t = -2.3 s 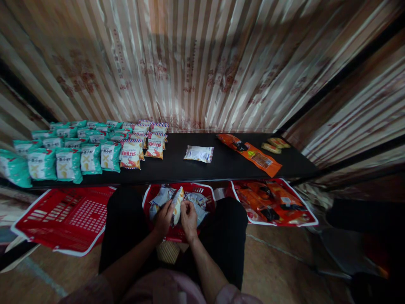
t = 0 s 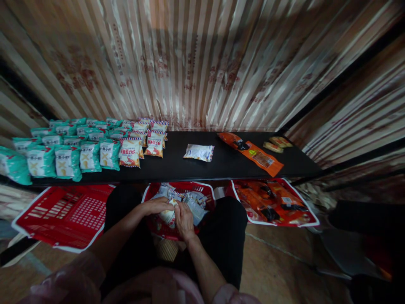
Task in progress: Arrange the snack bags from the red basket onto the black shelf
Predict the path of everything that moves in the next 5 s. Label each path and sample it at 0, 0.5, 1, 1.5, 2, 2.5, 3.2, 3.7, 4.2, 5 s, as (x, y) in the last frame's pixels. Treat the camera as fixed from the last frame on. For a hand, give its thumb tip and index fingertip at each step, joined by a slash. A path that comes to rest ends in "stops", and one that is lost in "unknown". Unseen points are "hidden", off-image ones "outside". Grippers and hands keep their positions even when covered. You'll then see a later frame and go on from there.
cream and red snack bag with striped edges: (169, 214) (173, 209) (178, 206) (180, 205) (181, 204) (180, 204) (173, 199) (176, 199) (173, 193) (163, 174)
left hand: (173, 208)/(170, 212) (176, 205)/(176, 203) (176, 202)/(175, 196) (180, 207)/(178, 201) (181, 214)/(179, 204) (179, 211)/(177, 203) (171, 201)/(171, 197) (173, 212)/(172, 196) (167, 207)/(168, 192) (152, 185)/(154, 175)
right hand: (177, 206)/(173, 203) (181, 202)/(178, 205) (187, 200)/(182, 205) (191, 200)/(185, 203) (192, 199)/(186, 201) (191, 199)/(184, 203) (181, 202)/(177, 200) (180, 202)/(177, 201) (176, 199)/(175, 197) (163, 181)/(164, 181)

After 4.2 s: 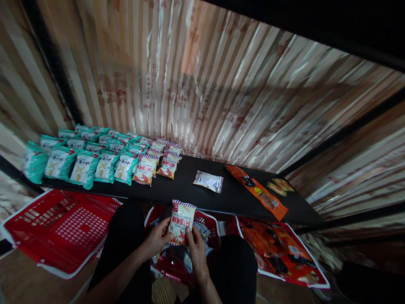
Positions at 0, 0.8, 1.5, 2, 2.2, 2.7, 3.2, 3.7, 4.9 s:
cream and red snack bag with striped edges: (182, 221) (175, 199) (173, 185) (173, 178) (171, 175) (168, 171) stops
left hand: (174, 236)/(176, 218) (163, 208)/(165, 197) (162, 194)/(164, 186) (164, 195)/(168, 185) (164, 195)/(167, 184) (162, 192)/(165, 180) (162, 192)/(164, 178) (162, 192)/(164, 178) (165, 202)/(172, 195)
right hand: (187, 229)/(184, 226) (176, 207)/(175, 205) (175, 191)/(175, 195) (174, 184)/(174, 188) (173, 181)/(173, 184) (170, 177)/(170, 180) (168, 176)/(168, 179) (169, 175)/(171, 173) (180, 188)/(180, 185)

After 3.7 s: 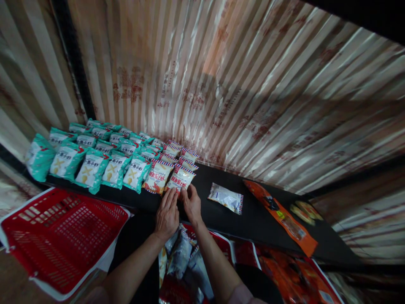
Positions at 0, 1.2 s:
left hand: (175, 208)/(179, 192) (179, 221)/(187, 214)
right hand: (184, 188)/(185, 184) (196, 206)/(194, 200)

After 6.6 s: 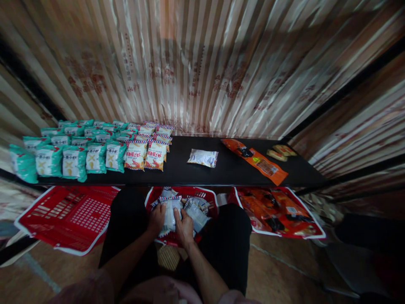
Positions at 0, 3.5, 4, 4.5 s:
right hand: (177, 209)/(175, 212) (169, 222)/(169, 209) (167, 231)/(163, 213) (166, 227)/(163, 215)

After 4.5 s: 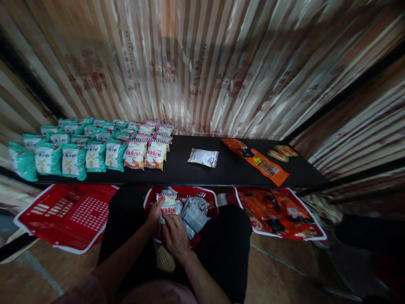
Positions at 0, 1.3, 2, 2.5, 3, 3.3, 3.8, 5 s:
cream and red snack bag with striped edges: (167, 206) (179, 215) (178, 217) (178, 207) (183, 198) (187, 184) (193, 154) (186, 131)
right hand: (165, 226)/(162, 214) (189, 207)/(187, 209) (192, 206)/(189, 209) (183, 210)/(181, 208) (185, 203)/(185, 201) (190, 190)/(189, 187) (194, 162)/(196, 160) (191, 139)/(190, 137)

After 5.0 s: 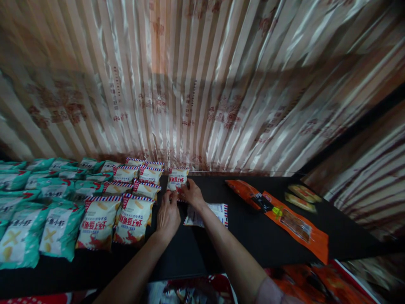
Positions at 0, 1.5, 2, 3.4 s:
white snack bag with striped edges: (209, 215) (209, 215) (209, 215) (195, 250)
left hand: (173, 205)/(178, 192) (175, 200)/(175, 191) (177, 201)/(176, 192) (195, 251)/(197, 239)
right hand: (184, 185)/(183, 182) (176, 182)/(180, 171) (179, 183)/(182, 173) (205, 240)/(200, 233)

